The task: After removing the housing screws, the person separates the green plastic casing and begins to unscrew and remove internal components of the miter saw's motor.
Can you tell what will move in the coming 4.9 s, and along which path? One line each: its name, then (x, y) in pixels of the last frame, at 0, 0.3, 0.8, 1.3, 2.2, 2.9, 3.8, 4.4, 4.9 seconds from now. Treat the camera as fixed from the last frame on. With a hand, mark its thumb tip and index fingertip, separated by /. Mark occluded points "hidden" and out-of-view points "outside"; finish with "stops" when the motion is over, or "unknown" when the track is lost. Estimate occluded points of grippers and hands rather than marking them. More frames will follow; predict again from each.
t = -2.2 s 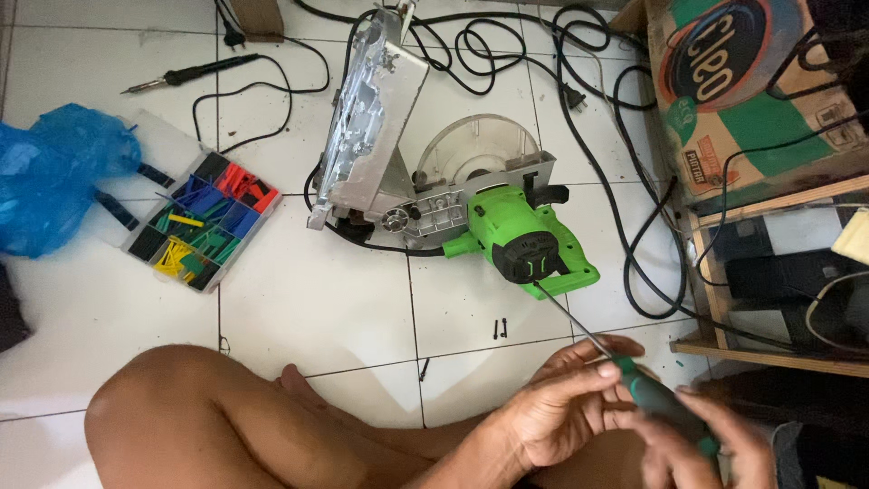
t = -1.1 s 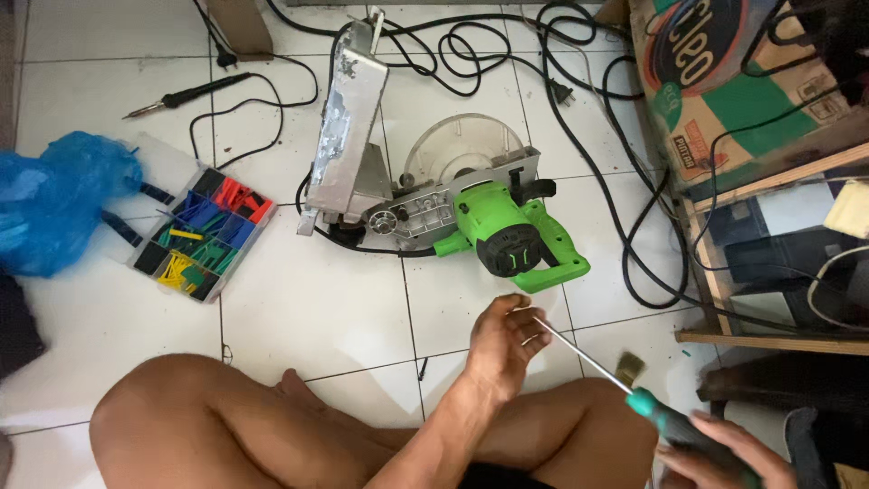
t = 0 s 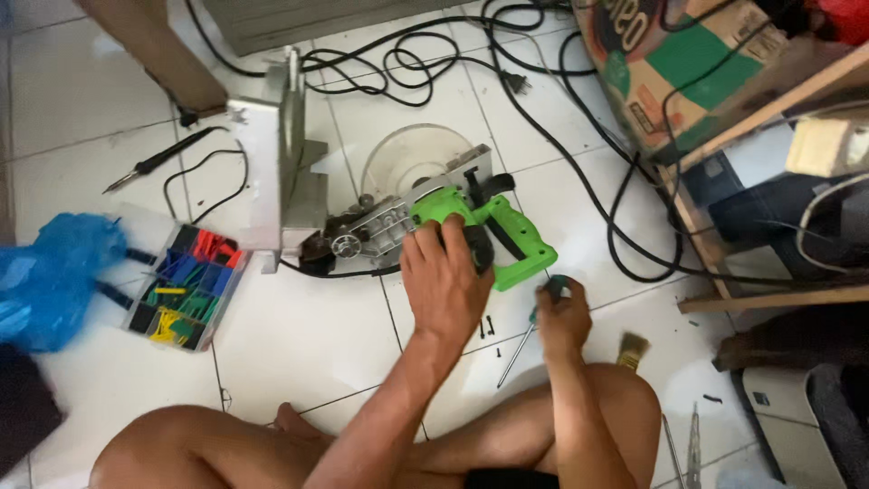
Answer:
green-handled screwdriver: (532, 323) (545, 305) (550, 297) (572, 306) (572, 306) (572, 306) (572, 306) (602, 309) (492, 377)
black round motor cap: (475, 249) (474, 252) (451, 268) (464, 268) (459, 270) (444, 331) (379, 344) stops
left hand: (478, 260)/(455, 224) (468, 268)/(453, 230) (451, 292)/(439, 235) (453, 276)/(452, 250) (450, 286)/(448, 249) (465, 366)/(437, 300) (392, 366)/(367, 324) (402, 312)/(385, 294) (413, 277)/(413, 270)
right hand: (540, 287)/(560, 278) (539, 293)/(560, 285) (534, 293)/(566, 278) (544, 288)/(533, 260) (453, 254)/(432, 221) (448, 253)/(432, 210) (568, 284)/(579, 282) (603, 295)/(658, 284) (507, 434)/(546, 430)

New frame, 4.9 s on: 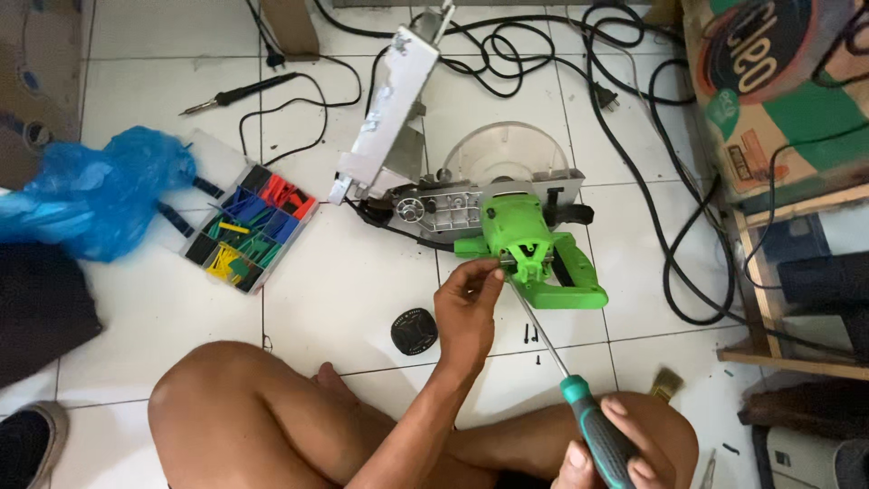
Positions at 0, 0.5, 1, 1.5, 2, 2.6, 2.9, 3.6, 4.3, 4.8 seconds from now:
green-handled screwdriver: (576, 390) (599, 371) (593, 359) (610, 365) (546, 348) (539, 342) (539, 342) (493, 335) (538, 330) (538, 353)
left hand: (500, 272)/(498, 265) (494, 270)/(489, 264) (495, 268)/(528, 255) (497, 265)/(525, 249) (496, 266)/(525, 250) (504, 275)/(503, 252) (498, 271)/(511, 254) (484, 261)/(501, 255) (488, 292)/(505, 316) (546, 342)/(558, 343)
right hand: (588, 449)/(644, 456) (635, 421)/(698, 414) (634, 409)/(699, 395) (649, 405)/(676, 423) (551, 404)/(602, 401) (544, 393)/(589, 397) (543, 386)/(587, 392) (514, 407)/(517, 405) (570, 373)/(607, 358) (545, 396)/(530, 392)

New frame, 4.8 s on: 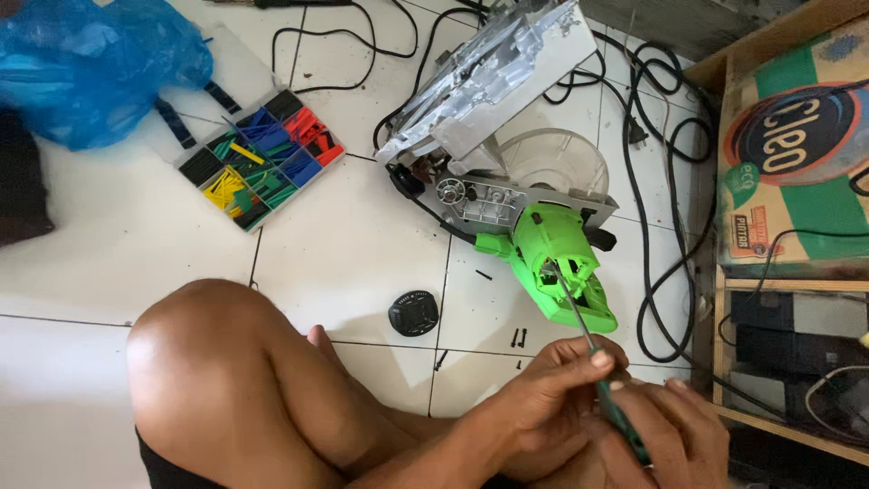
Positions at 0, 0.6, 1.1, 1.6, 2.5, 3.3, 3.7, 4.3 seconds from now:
green-handled screwdriver: (600, 369) (604, 357) (606, 356) (609, 359) (613, 353) (607, 362) (607, 359) (603, 370)
left hand: (615, 361)/(621, 364) (596, 373)/(629, 329) (604, 369)/(624, 346) (612, 371)/(628, 352) (608, 370)/(622, 332) (601, 349)/(622, 340) (593, 363)/(621, 319) (591, 355)/(610, 323)
right hand: (608, 414)/(587, 405) (612, 418)/(634, 406) (627, 437)/(665, 404) (619, 422)/(626, 401) (627, 425)/(648, 396) (607, 409)/(617, 406) (616, 417)/(645, 406) (606, 419)/(641, 404)

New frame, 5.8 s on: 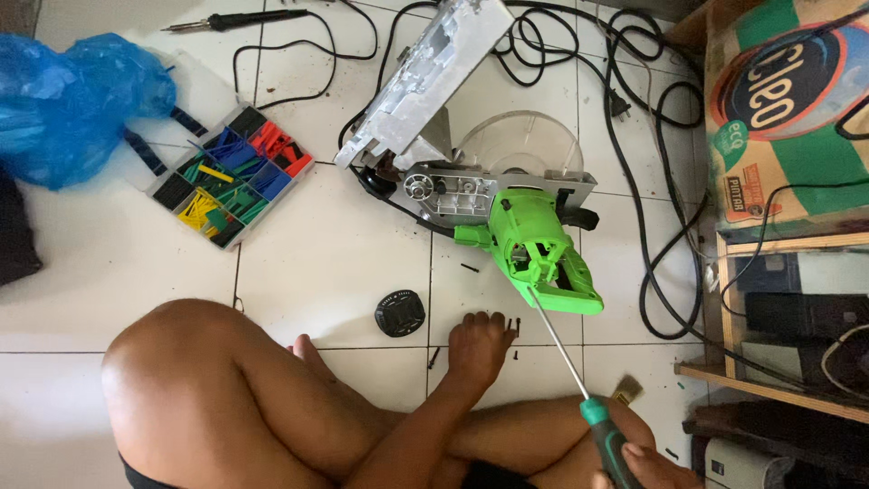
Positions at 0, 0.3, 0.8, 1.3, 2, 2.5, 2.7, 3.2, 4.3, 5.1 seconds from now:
green-handled screwdriver: (593, 410) (574, 381) (568, 366) (564, 362) (556, 356) (533, 343) (533, 333) (555, 347) (551, 354) (555, 358)
left hand: (511, 332)/(494, 333) (516, 329)/(507, 325) (525, 291)/(527, 295) (528, 288)/(525, 296) (525, 281)/(524, 296) (509, 270)/(512, 245) (509, 269)/(514, 246) (527, 307)/(553, 330) (535, 360)/(584, 352) (559, 378)/(574, 355)
right hand: (602, 470)/(624, 437) (577, 428)/(605, 415) (572, 413)/(595, 397) (566, 411)/(587, 392) (552, 408)/(590, 381) (550, 415)/(552, 403) (563, 432)/(535, 417) (530, 394)/(596, 399) (542, 417)/(571, 411) (560, 445)/(561, 422)

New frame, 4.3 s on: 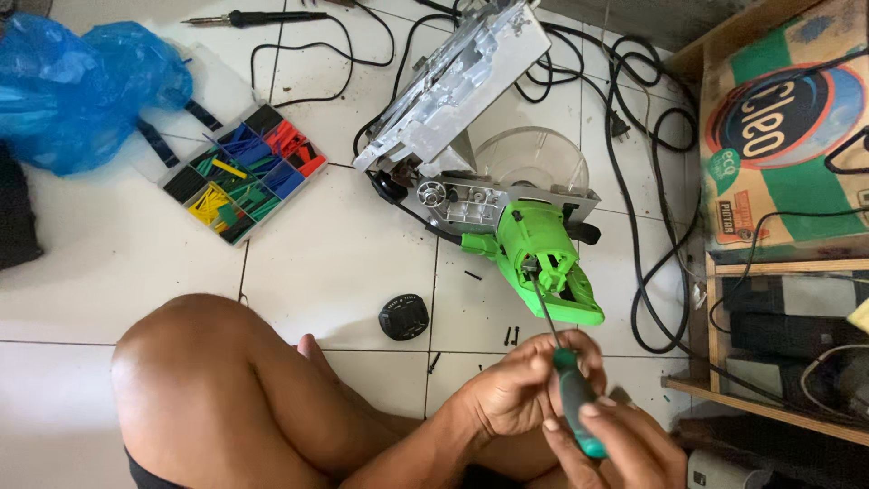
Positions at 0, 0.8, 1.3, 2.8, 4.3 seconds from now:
green-handled screwdriver: (565, 359) (568, 363) (577, 364) (565, 363) (612, 425)
left hand: (551, 363)/(595, 358) (573, 381)/(586, 360) (576, 373)/(586, 356) (571, 354)/(582, 344) (509, 291)/(498, 284)
right hand: (554, 418)/(584, 413) (571, 446)/(573, 424) (570, 423)/(575, 414) (596, 412)/(569, 409) (641, 477)/(643, 454)

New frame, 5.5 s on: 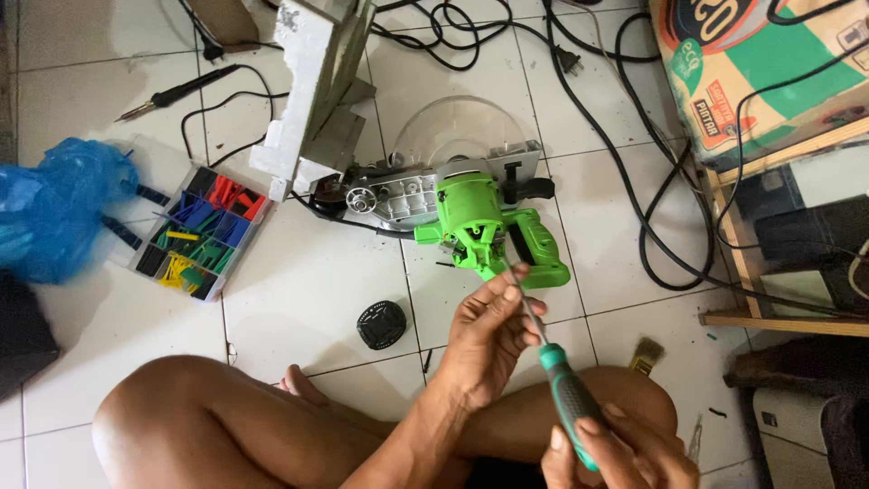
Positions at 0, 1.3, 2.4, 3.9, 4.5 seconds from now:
green-handled screwdriver: (553, 357) (510, 326) (523, 343) (529, 335) (538, 333)
left hand: (519, 294)/(529, 273) (502, 276)/(512, 262) (521, 405)/(559, 364) (537, 336)/(557, 322) (541, 338)/(556, 319)
right hand: (566, 422)/(594, 425) (568, 443)/(515, 427) (687, 429)/(627, 278) (537, 384)/(514, 394) (534, 387)/(531, 378)

